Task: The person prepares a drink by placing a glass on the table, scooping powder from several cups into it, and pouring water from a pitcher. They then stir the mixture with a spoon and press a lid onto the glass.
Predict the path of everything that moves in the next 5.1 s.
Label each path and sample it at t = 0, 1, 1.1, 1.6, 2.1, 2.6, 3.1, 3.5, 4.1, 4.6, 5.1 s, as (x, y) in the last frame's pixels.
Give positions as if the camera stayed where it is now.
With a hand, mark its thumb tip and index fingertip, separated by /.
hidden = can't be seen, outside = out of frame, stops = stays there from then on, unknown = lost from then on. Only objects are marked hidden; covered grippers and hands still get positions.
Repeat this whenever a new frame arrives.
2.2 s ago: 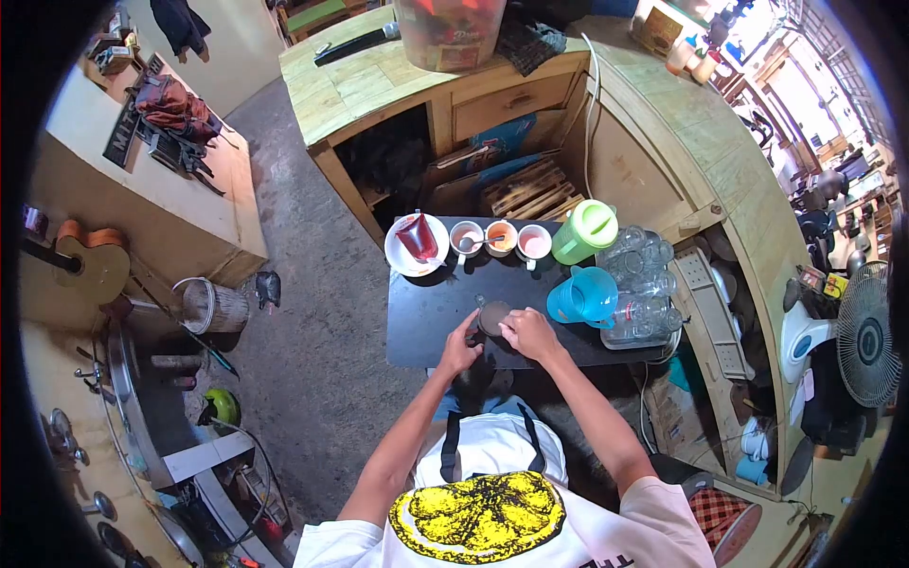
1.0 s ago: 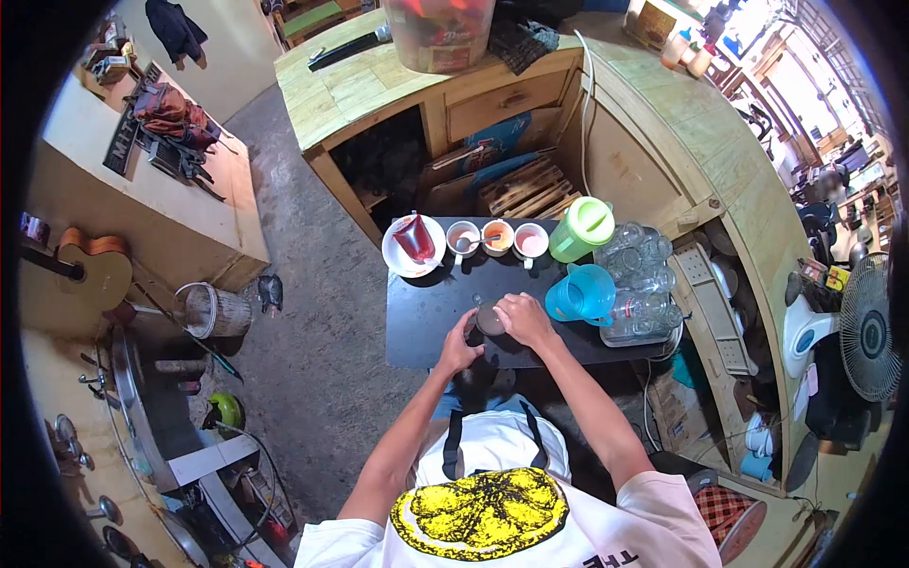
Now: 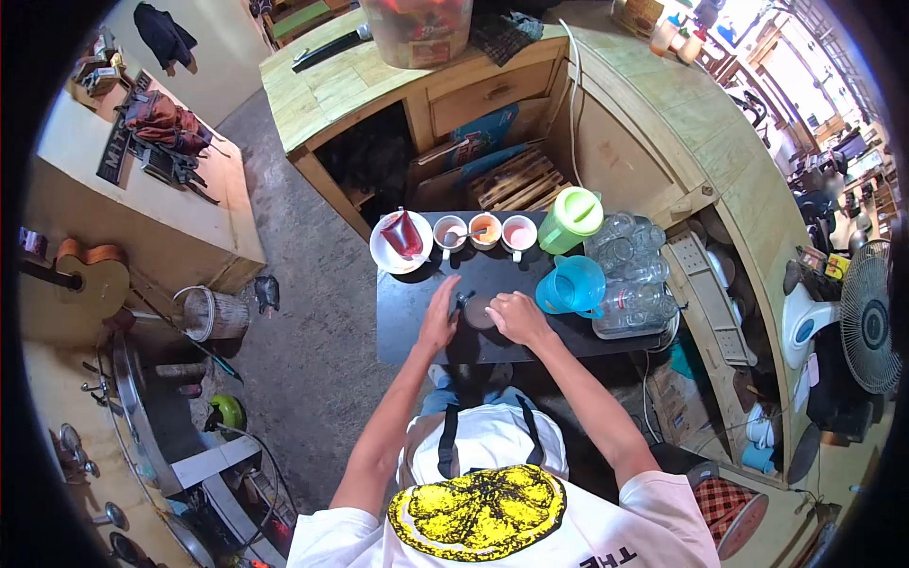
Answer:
left hand: (457, 313)/(461, 284) (463, 324)/(460, 318) (463, 325)/(460, 317) (485, 334)/(477, 292) (488, 333)/(474, 295) (480, 331)/(469, 294) (460, 323)/(458, 320) stops

